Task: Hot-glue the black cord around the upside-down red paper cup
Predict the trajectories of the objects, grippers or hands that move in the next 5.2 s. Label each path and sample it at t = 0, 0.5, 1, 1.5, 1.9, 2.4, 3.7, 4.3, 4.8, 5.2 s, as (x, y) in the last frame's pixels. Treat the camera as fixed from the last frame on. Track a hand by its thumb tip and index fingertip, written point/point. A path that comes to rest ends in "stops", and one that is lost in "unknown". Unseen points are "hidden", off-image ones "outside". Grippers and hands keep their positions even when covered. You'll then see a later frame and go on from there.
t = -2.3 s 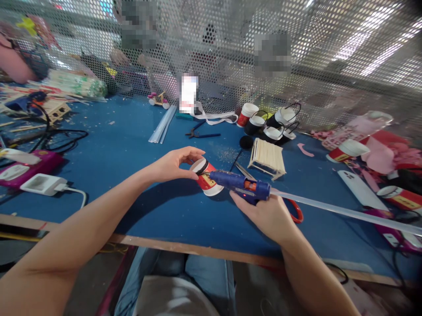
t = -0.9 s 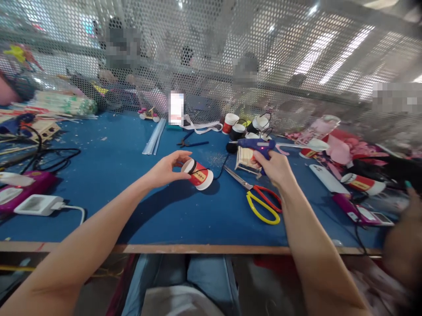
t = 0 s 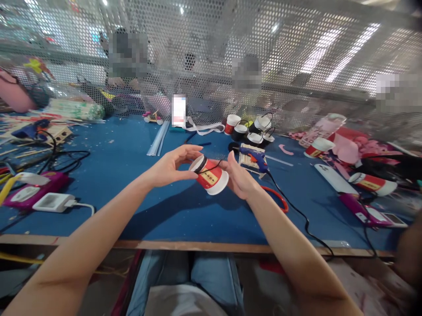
red paper cup: (210, 175) (208, 189) stops
black cord: (216, 165) (210, 170) (213, 174) (213, 174) (212, 173) (211, 175) (208, 175) (208, 175) (206, 175) (215, 179)
left hand: (198, 177)/(202, 150) (201, 188)/(205, 167) (201, 187)/(204, 166) (201, 189)/(205, 167) (201, 193)/(208, 168) (201, 193)/(210, 170) (211, 192)/(209, 168) (207, 193)/(209, 167) (201, 188)/(207, 167) (197, 189)/(208, 168)
right hand: (228, 152)/(207, 165) (212, 174)/(209, 170) (215, 170)/(218, 170) (215, 170)/(216, 172) (212, 171)/(215, 175) (212, 171)/(215, 177) (213, 174)/(213, 177) (211, 175)/(211, 178) (211, 174)/(212, 178) (217, 177)/(222, 184)

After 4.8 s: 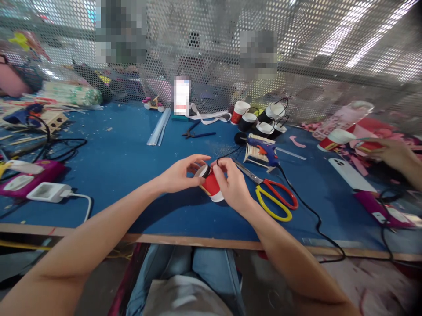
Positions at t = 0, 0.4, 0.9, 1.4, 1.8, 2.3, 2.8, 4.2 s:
red paper cup: (210, 183) (213, 184) (209, 189) (209, 187) (208, 176) (207, 174) stops
blue hot glue gun: (265, 148) (265, 148) (267, 147) (272, 133) (248, 154) (244, 172) (240, 174) (240, 178)
black cord: (210, 168) (220, 172) (221, 173) (221, 172) (215, 169) (204, 166) stops
left hand: (204, 182)/(212, 159) (200, 183)/(213, 160) (199, 185)/(212, 164) (199, 183)/(211, 162) (199, 175)/(206, 152) stops
right hand: (216, 166)/(216, 171) (222, 169)/(227, 177) (270, 149)/(271, 149) (267, 149)/(273, 143) (237, 165)/(237, 165) (235, 178)/(231, 181) (233, 180)/(232, 185) (233, 184)/(233, 188)

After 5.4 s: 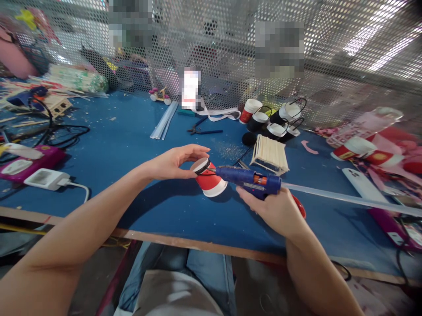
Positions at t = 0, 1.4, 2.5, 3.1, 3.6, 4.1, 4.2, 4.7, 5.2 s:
red paper cup: (209, 178) (210, 177) (211, 178) (210, 172) (209, 172) (208, 178) (209, 181) (210, 187) (211, 187)
blue hot glue gun: (254, 181) (254, 178) (253, 176) (285, 140) (276, 148) (279, 153) stops
black cord: (210, 174) (212, 174) (214, 174) (221, 167) (219, 165) (215, 170) (216, 169) stops
left hand: (197, 177)/(212, 151) (197, 178)/(211, 150) (197, 179)/(211, 150) (197, 174)/(207, 147) (198, 173)/(206, 147) (197, 176)/(209, 150) (197, 177)/(209, 152) (200, 182)/(211, 156) (201, 185)/(213, 157)
right hand: (247, 191)/(235, 187) (244, 187)/(237, 184) (242, 185)/(237, 182) (273, 149)/(274, 154) (275, 149)/(282, 151) (219, 157)/(216, 180) (227, 154)/(218, 171) (215, 167)/(210, 168) (225, 157)/(212, 174)

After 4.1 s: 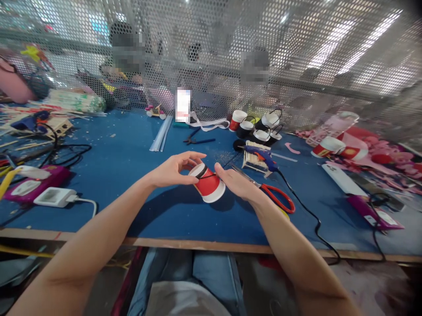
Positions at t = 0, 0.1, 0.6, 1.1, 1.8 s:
red paper cup: (208, 183) (208, 185) (210, 190) stops
left hand: (198, 181)/(206, 158) (198, 182)/(206, 160) (200, 186)/(208, 163) (202, 189)/(210, 164) (203, 190)/(211, 166)
right hand: (215, 164)/(214, 184) (221, 160)/(216, 176) (212, 172)/(208, 174) (220, 163)/(211, 179) (218, 168)/(220, 171)

